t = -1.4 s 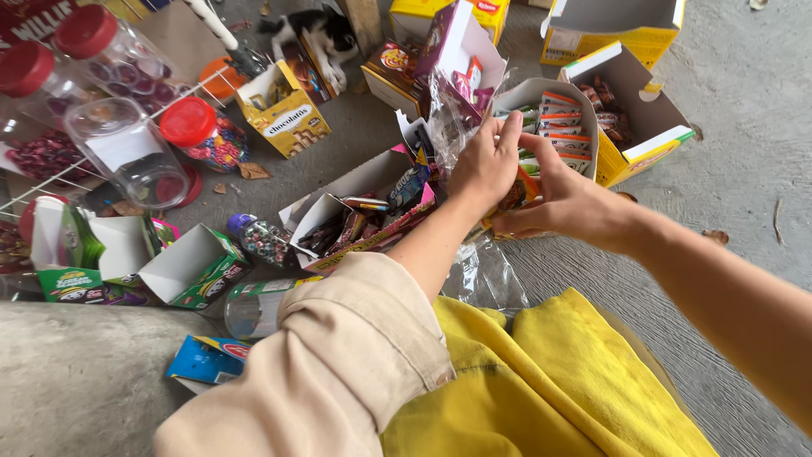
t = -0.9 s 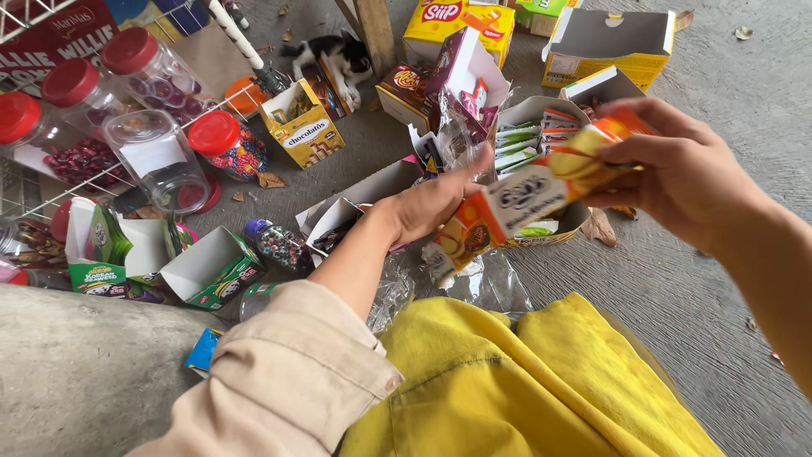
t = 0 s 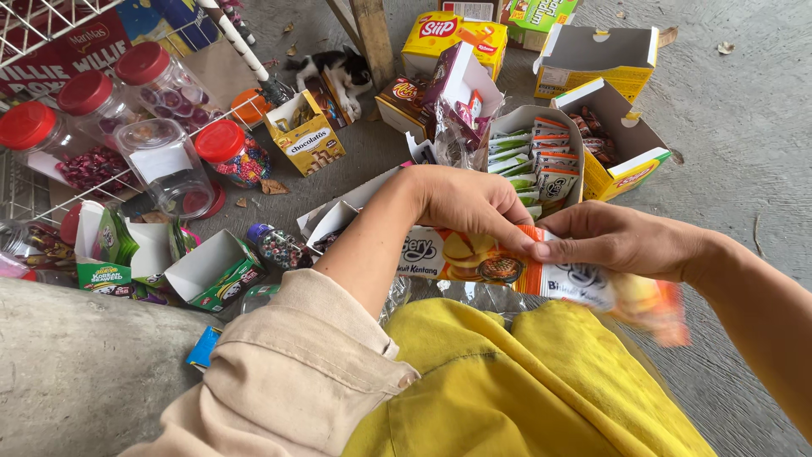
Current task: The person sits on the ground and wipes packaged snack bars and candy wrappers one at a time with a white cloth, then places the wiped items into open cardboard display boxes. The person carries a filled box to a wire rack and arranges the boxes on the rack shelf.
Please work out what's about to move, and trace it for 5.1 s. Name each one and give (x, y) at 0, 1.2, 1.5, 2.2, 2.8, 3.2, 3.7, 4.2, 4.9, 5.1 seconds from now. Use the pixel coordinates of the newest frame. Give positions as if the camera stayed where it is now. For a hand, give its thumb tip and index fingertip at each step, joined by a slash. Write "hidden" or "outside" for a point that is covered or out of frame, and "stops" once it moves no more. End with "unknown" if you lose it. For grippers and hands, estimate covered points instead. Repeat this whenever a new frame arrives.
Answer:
orange and white Gery biscuit packet: (457, 254) (485, 222) (468, 224) (526, 212) (545, 216) (591, 189) (587, 120) (564, 168) (576, 148) (580, 142)
orange and white Gery biscuit packet: (609, 289) (628, 243) (656, 226) (552, 223) (537, 184) (550, 193) (576, 148) (567, 194) hidden hidden
left hand: (531, 250)/(531, 260) (543, 240)/(556, 244) (512, 206)/(524, 213) (544, 161)/(561, 157) (497, 163)/(506, 156) (521, 189)/(505, 179) (531, 194)/(511, 175) (547, 264)/(535, 239) (563, 268)/(539, 242) (560, 263)/(543, 233)
right hand: (539, 251)/(533, 273) (555, 254)/(542, 245) (584, 205)/(584, 207) (558, 169)/(551, 174) (564, 205)/(555, 202) (574, 201)/(590, 174) (601, 153)/(614, 93) (591, 201)/(558, 173) (560, 215)/(559, 208) (562, 216)/(559, 189)

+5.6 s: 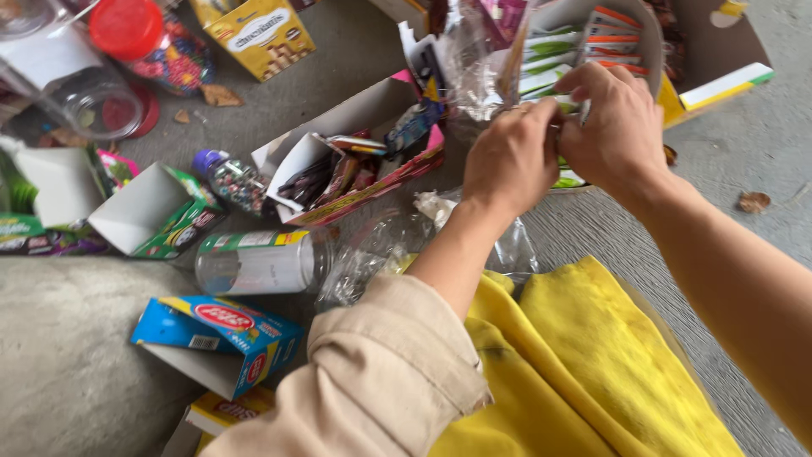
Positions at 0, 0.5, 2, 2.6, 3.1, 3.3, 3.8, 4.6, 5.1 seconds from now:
long pink cardboard snack box: (351, 154) (355, 151) (370, 148) (343, 139) stops
blue Goriorio cookie pack: (412, 126) hidden (370, 193) (379, 197) (383, 178) (422, 164) (438, 185) (365, 213) (366, 227)
brown and blue Malkist cracker packet: hidden hidden (428, 140) (398, 111) (444, 105) (476, 114) (455, 147) (366, 182) (370, 198)
white Waffle snack bar: hidden hidden hidden (427, 153) (504, 184) (528, 203) (520, 155) (397, 175) (402, 189)
crumpled white cloth: (435, 207) (435, 207) (435, 207) (435, 207) (435, 207) (441, 205) (452, 201) (462, 197) (462, 198)
left hand: (545, 136)/(551, 113) (459, 137)/(432, 91) (373, 158)/(374, 156) (375, 161)/(375, 160) (432, 108)/(396, 123) (474, 112)/(437, 115) (439, 135)/(442, 128) (367, 151)/(387, 146) (369, 166)/(389, 156)
right hand: (569, 121)/(567, 86) (468, 146)/(471, 114) (427, 105)/(423, 128) (404, 128)/(405, 123) (472, 119)/(459, 134) (499, 130)/(484, 133) (521, 164)/(544, 107) (467, 222)/(457, 176) (489, 212)/(459, 199)

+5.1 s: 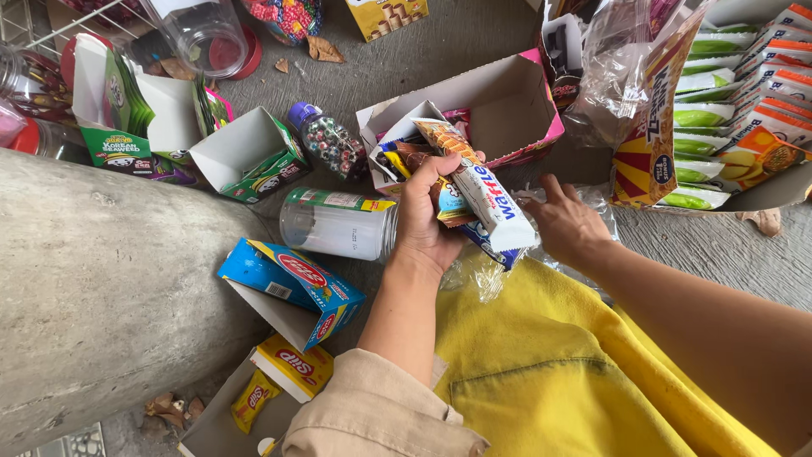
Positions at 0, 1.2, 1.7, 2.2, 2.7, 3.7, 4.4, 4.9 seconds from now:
blue Goriorio cookie pack: (463, 218) (475, 150) (581, 270) (488, 160) (583, 266) (578, 272) (558, 216) (586, 203)
brown and blue Malkist cracker packet: (441, 187) (504, 150) (527, 182) (519, 157) (521, 184) (518, 183) (522, 175) (564, 162)
white Waffle snack bar: (476, 184) (554, 173) (580, 198) (570, 189) (574, 192) (567, 189) (589, 167) (637, 131)
crumpled white cloth: (530, 203) (521, 212) (571, 96) (552, 200) (549, 135) (561, 139) (670, 212) (708, 239)
left hand: (450, 155)/(469, 148) (521, 145)/(558, 165) (545, 149)/(585, 159) (537, 154)/(566, 173) (539, 154)/(571, 152) (533, 152)/(566, 151) (542, 147)/(556, 138) (588, 138)/(597, 127)
right hand: (549, 222)/(519, 203) (571, 251)/(544, 212) (594, 119)/(579, 94) (579, 245)/(556, 220) (584, 161)/(565, 143) (586, 187)/(559, 162) (676, 175)/(650, 171) (681, 176)/(654, 182)

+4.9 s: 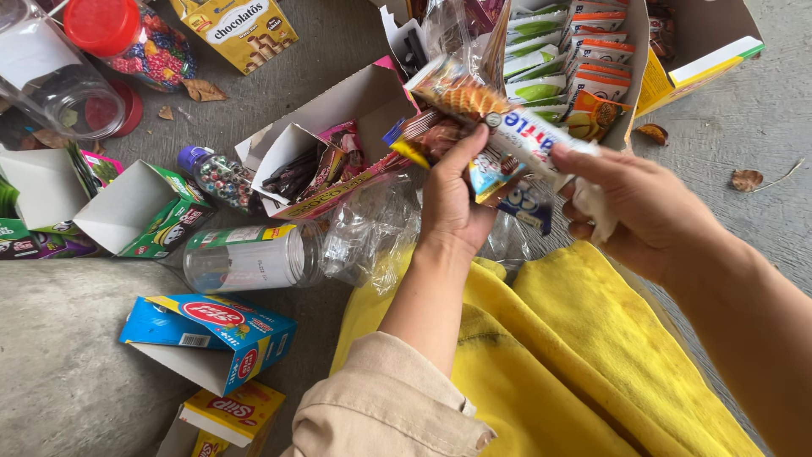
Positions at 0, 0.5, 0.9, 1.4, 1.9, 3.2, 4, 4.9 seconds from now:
blue Goriorio cookie pack: (495, 188) (501, 185) (500, 185) (505, 195) (518, 211) hidden (517, 229) (482, 174)
brown and blue Malkist cracker packet: (467, 155) (501, 150) (498, 153) (496, 152) (497, 148) (480, 136) (493, 165) (523, 117)
white Waffle snack bar: (501, 119) (669, 85) (618, 117) (590, 131) (602, 117) stops
crumpled white cloth: (591, 201) (781, 54) (647, 91) (597, 114) (554, 99) (459, 157) (484, 107) (597, 200)
left hand: (479, 129)/(488, 116) (516, 128)/(512, 119) (514, 126)/(511, 121) (483, 110)/(503, 113) (432, 108)/(506, 101) (406, 118)/(519, 115) (436, 107)/(519, 107) (483, 100)/(492, 95)
right hand: (562, 148)/(547, 157) (691, 70)/(719, 55) (628, 120)/(650, 83) (597, 139)/(611, 107) (570, 109)/(549, 78) (483, 176)/(454, 156) (503, 115)/(476, 104) (617, 120)/(580, 138)

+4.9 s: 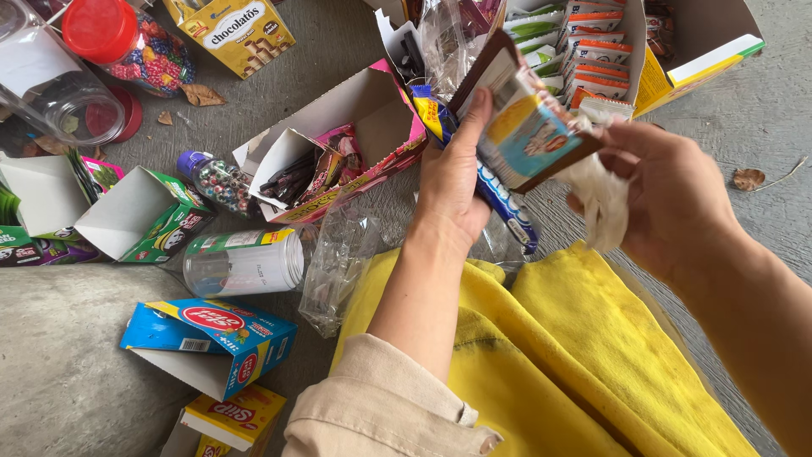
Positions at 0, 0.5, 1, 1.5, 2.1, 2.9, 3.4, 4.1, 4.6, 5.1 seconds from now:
blue Goriorio cookie pack: (482, 175) (485, 173) (542, 206) (522, 216) (580, 151) (546, 196) (498, 211) stops
brown and blue Malkist cracker packet: (523, 117) (565, 175) (593, 124) (576, 137) (576, 118) (591, 108) (569, 134) (561, 154) (564, 149) (546, 164)
crumpled white cloth: (599, 201) (645, 236) (636, 144) (630, 142) (623, 140) (666, 97) (622, 131) (662, 126) (693, 122) (649, 141)
left hand: (482, 100)/(492, 95) (515, 172)/(543, 131) (560, 182)/(557, 146) (538, 194)/(521, 156) (568, 182)/(532, 123) (562, 198)/(549, 142) (518, 219)/(542, 164) (506, 217)/(515, 152) (509, 219)/(515, 154) (518, 209)/(519, 159)
right hand: (618, 119)/(581, 138) (602, 176)/(596, 182) (613, 141)/(624, 120) (588, 154)/(602, 142) (597, 145)/(614, 121) (621, 115)/(637, 89) (601, 143)/(601, 115) (595, 146)/(564, 134) (600, 141)/(594, 140) (576, 160)/(584, 168)

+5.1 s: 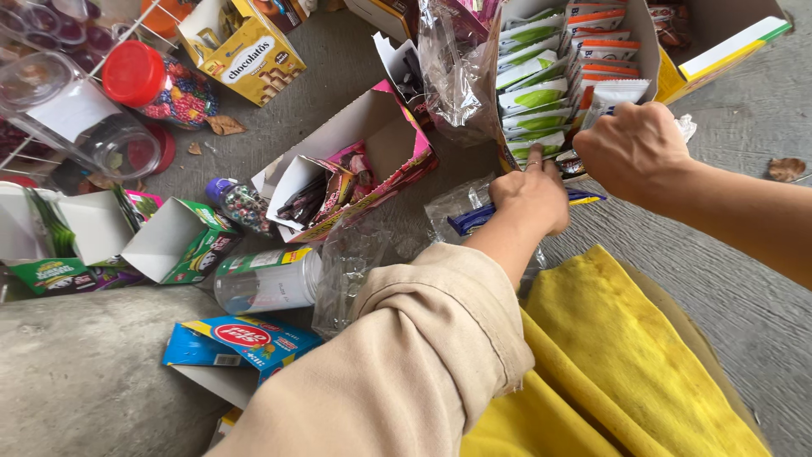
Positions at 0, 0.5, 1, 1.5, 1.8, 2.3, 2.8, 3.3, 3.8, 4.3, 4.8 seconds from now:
cardboard display box of green and orange packets: (568, 83) (568, 83) (568, 83) (568, 83) (568, 83) (568, 83) (568, 83) (568, 83) (568, 83) (574, 66) (660, 51)
blue Goriorio cookie pack: (520, 209) (575, 194) (495, 175) (493, 177) (485, 167) (507, 120) (556, 88) (557, 75) (531, 82) stops
brown and blue Malkist cracker packet: (571, 160) (581, 156) (598, 151) stops
crumpled white cloth: (684, 127) (634, 118) (565, 105) (465, 154) (471, 216) (608, 226) (592, 211) (581, 183) (652, 156) hidden hidden
left hand: (543, 208)/(542, 156) (590, 215)/(565, 193) (470, 93)/(523, 117) (451, 110)/(501, 118) (441, 107)/(491, 115) (464, 56)/(501, 58) (557, 55)/(545, 51) (539, 76)/(491, 72) (532, 120)/(494, 111) (510, 142)/(498, 137) (490, 107)/(482, 110)
right hand: (604, 153)/(613, 161) (583, 154)/(573, 142) (557, 75)/(559, 62) (502, 168)/(467, 158) (518, 235)/(481, 230) (611, 182)/(588, 180) (566, 151)/(558, 164) (563, 125)/(553, 142) (540, 140)/(572, 156) (613, 130)/(623, 121) (644, 89)/(640, 89)

